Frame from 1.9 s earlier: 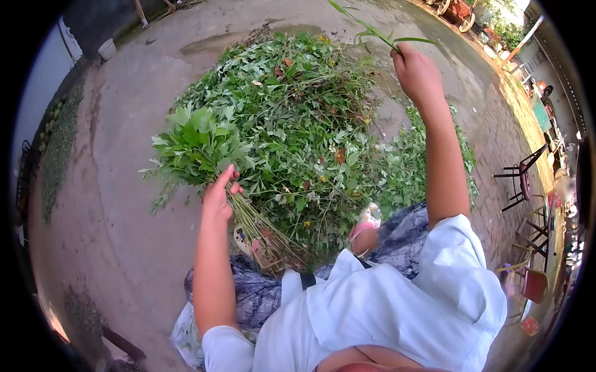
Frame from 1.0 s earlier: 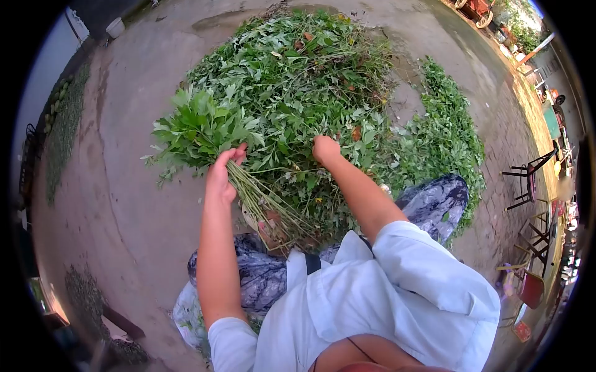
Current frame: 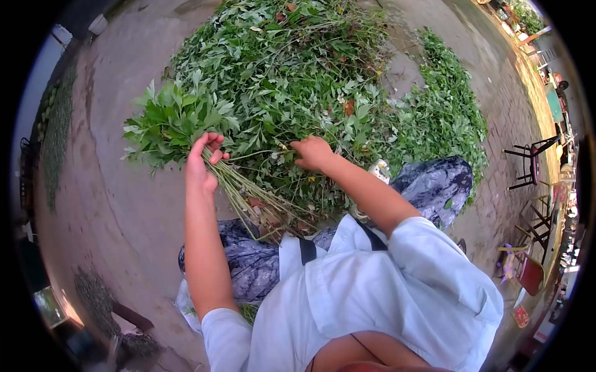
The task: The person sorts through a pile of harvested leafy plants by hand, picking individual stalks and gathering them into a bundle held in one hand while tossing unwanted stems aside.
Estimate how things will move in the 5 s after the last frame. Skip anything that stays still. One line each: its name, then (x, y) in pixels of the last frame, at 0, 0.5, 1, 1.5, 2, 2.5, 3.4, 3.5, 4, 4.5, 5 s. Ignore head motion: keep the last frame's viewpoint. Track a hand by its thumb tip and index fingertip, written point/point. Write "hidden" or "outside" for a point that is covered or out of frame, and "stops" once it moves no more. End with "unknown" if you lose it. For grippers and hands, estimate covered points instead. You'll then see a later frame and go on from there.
bundle of leafy stalks: (184, 128) (186, 127) (226, 102) (215, 97) (205, 99) (219, 99) (199, 108) (206, 107) (213, 102) (211, 102) (219, 100)
thin leafy stalk: hidden (351, 97) (293, 141) (296, 138) (278, 114) (275, 127) hidden hidden hidden hidden hidden
thin stalk with withered leaves: hidden hidden hidden hidden hidden hidden (352, 83) (338, 89) (300, 120) (294, 124) (291, 131)
left hand: (205, 135)/(212, 136) (208, 131)/(215, 133) (245, 116)/(259, 116) (236, 116)/(243, 118) (238, 111)/(247, 109) (247, 114)/(255, 119) (226, 119)/(228, 132) (235, 119)/(241, 127) (236, 120)/(247, 118) (236, 118)/(245, 117) (243, 118)/(252, 119)
right hand: (299, 153)/(297, 145) (354, 94)/(340, 98) (298, 148)/(291, 145) (323, 149)/(322, 139) (291, 123)/(289, 122) (306, 105)/(298, 102) (359, 81)/(352, 74) (344, 89)/(334, 78) (303, 110)/(296, 114) (299, 114)/(292, 126) (288, 121)/(287, 130)

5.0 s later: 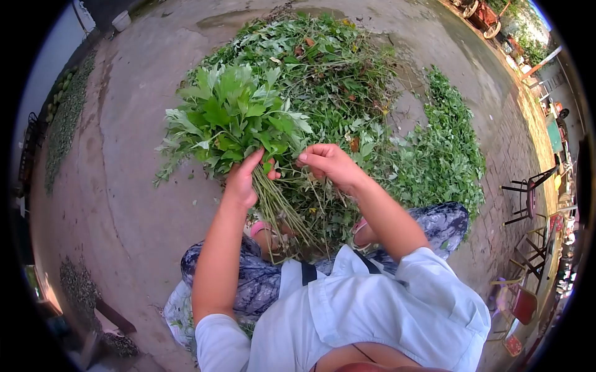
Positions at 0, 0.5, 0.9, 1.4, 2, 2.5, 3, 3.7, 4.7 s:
bundle of leafy stalks: (237, 126) (249, 122) (280, 120) (270, 119) (244, 130) (232, 136) (225, 134) (178, 155) (190, 139)
thin stalk with withered leaves: (304, 166) (338, 145) (326, 143) (321, 142) (364, 102) hidden hidden hidden hidden
broad-leaved stalk: hidden hidden hidden hidden hidden hidden hidden (297, 149) (347, 89)
left hand: (259, 148)/(267, 149) (277, 150)/(283, 143) (302, 160)/(303, 157) (300, 156)/(304, 150) (269, 148)/(274, 149) (256, 154)/(256, 164) (249, 156)/(251, 168) (191, 171)/(193, 180) (202, 164)/(204, 175)
right hand: (302, 156)/(299, 163) (347, 122)/(338, 130) (331, 129)/(325, 134) (326, 137)/(320, 140) (383, 105)/(371, 102) (309, 170)/(322, 161) (323, 120)/(317, 114) (309, 161)/(311, 155) (358, 99)/(361, 100)

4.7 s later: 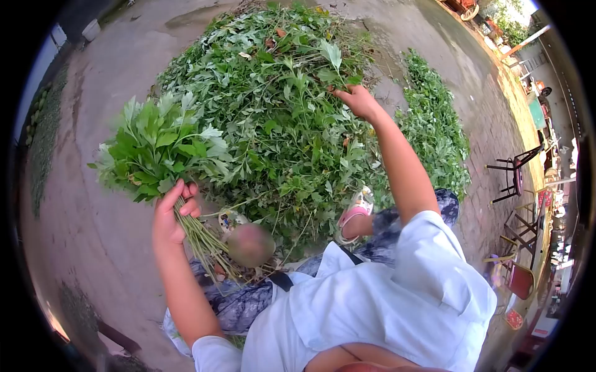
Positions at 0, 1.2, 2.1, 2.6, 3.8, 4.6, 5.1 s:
bundle of leafy stalks: (163, 156) (192, 111) (227, 102) (207, 109) (213, 115) (213, 108) (188, 127)
broad-leaved stalk: (326, 82) (342, 118) (321, 106) (283, 117) (309, 152) (247, 159) hidden
left hand: (178, 181)/(182, 193) (215, 135)/(225, 143) (258, 124)/(267, 128) (237, 126)/(248, 132) (242, 136)/(244, 150) (238, 137)/(250, 145) (205, 145)/(213, 160)
right hand: (338, 92)/(341, 93) (347, 128)/(334, 128) (333, 110)/(326, 108) (292, 142)/(288, 121) (360, 146)/(359, 125) (240, 185)/(245, 144) (317, 130)/(319, 127)

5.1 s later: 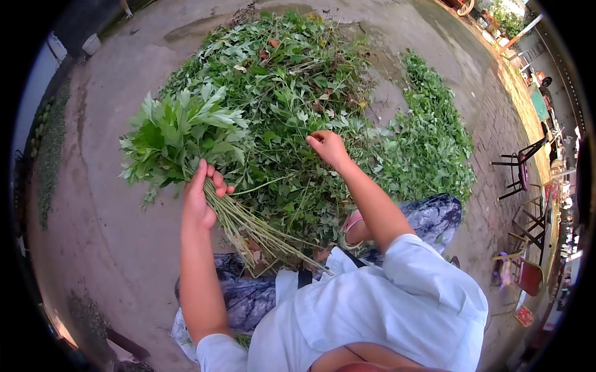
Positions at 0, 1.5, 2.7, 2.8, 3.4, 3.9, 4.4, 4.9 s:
bundle of leafy stalks: (184, 143) (130, 198) (131, 185) (129, 186) (131, 185) (125, 198) (106, 205) (105, 206)
bent stalk with a yellow leaf: hidden (357, 132) (446, 128) (441, 88) (324, 20) (54, 171) (165, 129) (185, 196)
left hand: (201, 160)/(209, 173) (133, 202)/(139, 208) (141, 193)/(147, 201) (140, 194)/(147, 202) (147, 190)/(154, 198) (145, 196)/(153, 203) (128, 207)/(135, 209) (124, 212)/(135, 215)
right hand: (310, 139)/(313, 135) (361, 146)/(362, 144) (456, 107)/(447, 108) (448, 85)/(436, 83) (327, 20)/(314, 12) (53, 118)/(55, 105) (232, 147)/(211, 153) (240, 210)/(223, 212)

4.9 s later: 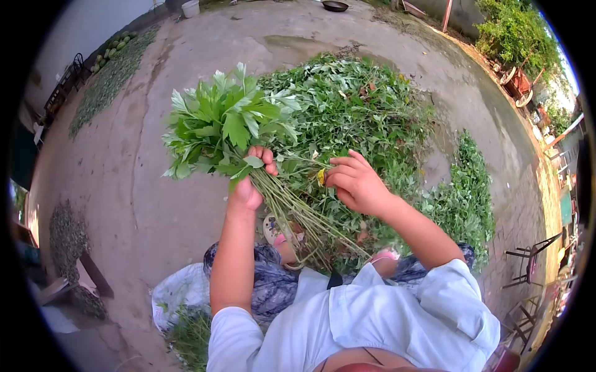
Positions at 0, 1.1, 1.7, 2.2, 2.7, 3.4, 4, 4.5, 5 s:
bundle of leafy stalks: (233, 134) (255, 136) (232, 137) (228, 134) (209, 141) (241, 135) (248, 131) (248, 135) (246, 136)
bent stalk with a yellow leaf: (312, 163) (322, 147) (316, 185) (311, 184) (387, 174) hidden hidden hidden hidden
bright green weed sprig: hidden hidden hidden hidden hidden (382, 125) (409, 106) hidden hidden
long sparse stem: hidden hidden hidden hidden hidden hidden hidden (369, 131) (385, 120)
left hand: (251, 148)/(256, 156) (279, 155)/(287, 151) (251, 155)/(261, 159) (236, 159)/(246, 166) (224, 165)/(233, 172) (260, 156)/(266, 155) (266, 152)/(273, 152) stops
right hand: (341, 193)/(332, 187) (339, 154)/(337, 157) (353, 198)/(351, 189) (341, 173)/(339, 175) (367, 197)/(373, 193) (378, 136)/(378, 136) (409, 92)/(404, 95) (371, 139)/(370, 140) (386, 119)/(382, 119)

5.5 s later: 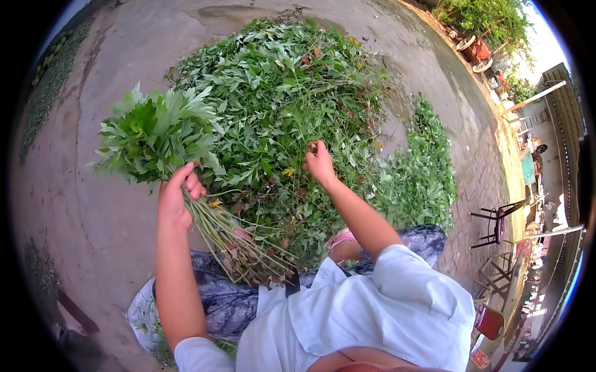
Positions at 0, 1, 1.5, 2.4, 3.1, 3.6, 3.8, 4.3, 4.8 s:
bundle of leafy stalks: (160, 141) (176, 132) (185, 123) (194, 120) (222, 104) (220, 120) (220, 120) (215, 116) (221, 117)
leafy stalk with a yellowed leaf: (307, 144) (351, 124) (322, 127) (330, 148) (272, 157) (284, 176) (292, 173) (295, 168) (297, 178)
left hand: (188, 164)/(196, 163) (207, 154)/(215, 154) (214, 149)/(221, 150) (221, 146)/(228, 149) (244, 139)/(253, 137) (234, 144)/(248, 152) (230, 145)/(249, 155) (228, 145)/(244, 152) (225, 140)/(249, 155)
right hand: (308, 153)/(310, 145) (356, 121)/(357, 125) (314, 124)/(320, 125) (330, 139)/(322, 136) (268, 165)/(264, 161) (286, 190)/(281, 172) (293, 159)/(278, 153) (312, 178)/(315, 174) (305, 171)/(297, 184)

